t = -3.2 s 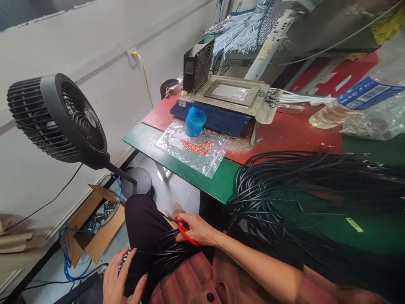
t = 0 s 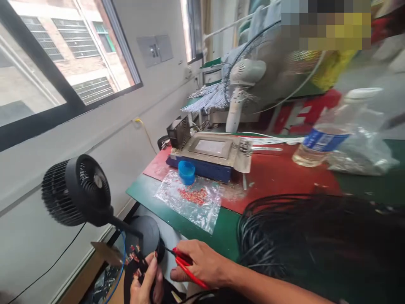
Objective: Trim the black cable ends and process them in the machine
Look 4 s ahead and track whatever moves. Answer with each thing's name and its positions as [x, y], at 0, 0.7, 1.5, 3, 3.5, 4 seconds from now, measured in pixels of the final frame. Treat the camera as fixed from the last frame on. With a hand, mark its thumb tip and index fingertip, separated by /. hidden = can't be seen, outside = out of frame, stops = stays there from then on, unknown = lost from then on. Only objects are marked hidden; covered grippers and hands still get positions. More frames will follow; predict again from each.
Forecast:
bundle of black cables: [139, 266] [147, 265] [156, 278] [159, 278] [156, 277] [155, 275]
left hand: [153, 261]/[155, 256] [161, 257]/[159, 255] [172, 274]/[172, 267] [174, 276]/[178, 282] [170, 272]/[175, 292] [168, 270]/[174, 287]
right hand: [171, 278]/[186, 267] [173, 279]/[192, 279] [172, 259]/[184, 278] [172, 264]/[189, 290] [172, 262]/[189, 288] [173, 262]/[185, 288]

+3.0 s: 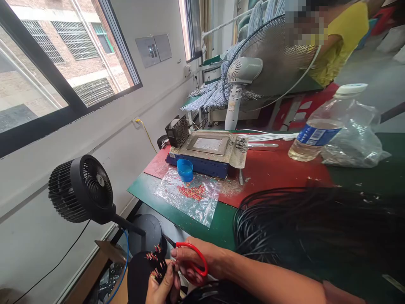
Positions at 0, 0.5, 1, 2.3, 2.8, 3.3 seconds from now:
red-handled scissors: [185, 251] [184, 251] [184, 252] [174, 274] [199, 152] [188, 162]
single black cable: hidden hidden hidden [166, 257] [208, 203] [193, 198]
left hand: [172, 263]/[177, 269] [169, 260]/[174, 278] [168, 259]/[174, 274] [163, 255]/[167, 256] unknown
right hand: [171, 252]/[186, 274] [171, 251]/[186, 274] [171, 250]/[183, 273] [175, 284]/[175, 280] [191, 154]/[197, 160] [186, 161]/[190, 167]

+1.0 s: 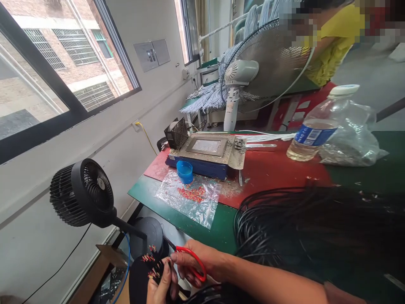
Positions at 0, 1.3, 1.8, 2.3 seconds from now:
red-handled scissors: [185, 254] [175, 277] [198, 155] [188, 164]
single black cable: hidden [167, 260] [208, 205] [193, 200]
left hand: [168, 262]/[175, 277] [164, 259]/[168, 259] unknown
right hand: [172, 253]/[184, 276] [176, 287]/[176, 283] [190, 157]/[196, 162] [186, 163]/[190, 169]

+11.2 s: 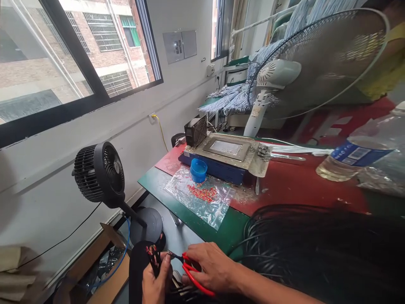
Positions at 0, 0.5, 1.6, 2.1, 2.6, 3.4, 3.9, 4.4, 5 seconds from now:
red-handled scissors: [189, 265] [190, 265] [189, 266] [193, 247] [192, 257] [195, 253] [195, 255] [194, 249] [193, 253]
bundle of black cables: [155, 262] [156, 261] [153, 264] [160, 268] [161, 266] [165, 269] [166, 273] [163, 268] [163, 267]
left hand: [169, 254]/[170, 257] [171, 256]/[172, 258] [167, 257]/[166, 256] [177, 265]/[177, 258] [179, 262]/[179, 262] [182, 265]/[186, 273] [185, 271]/[186, 277] [180, 262]/[181, 261] [181, 261]/[181, 260]
right hand: [183, 281]/[194, 272] [187, 269]/[200, 277] [183, 280]/[195, 275] [183, 251]/[194, 265] [185, 265]/[193, 277] [185, 253]/[199, 276] [185, 262]/[198, 276] [185, 256]/[194, 269] [184, 260]/[193, 274]

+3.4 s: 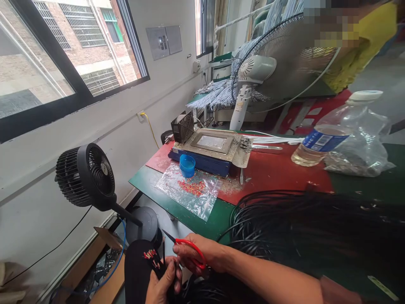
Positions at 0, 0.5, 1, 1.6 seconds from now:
left hand: [173, 259]/[177, 266] [176, 264]/[178, 270] [171, 257]/[172, 255] [172, 255]/[173, 254]
right hand: [174, 247]/[188, 267] [175, 256]/[188, 267] [174, 250]/[184, 261] [173, 254]/[183, 266]

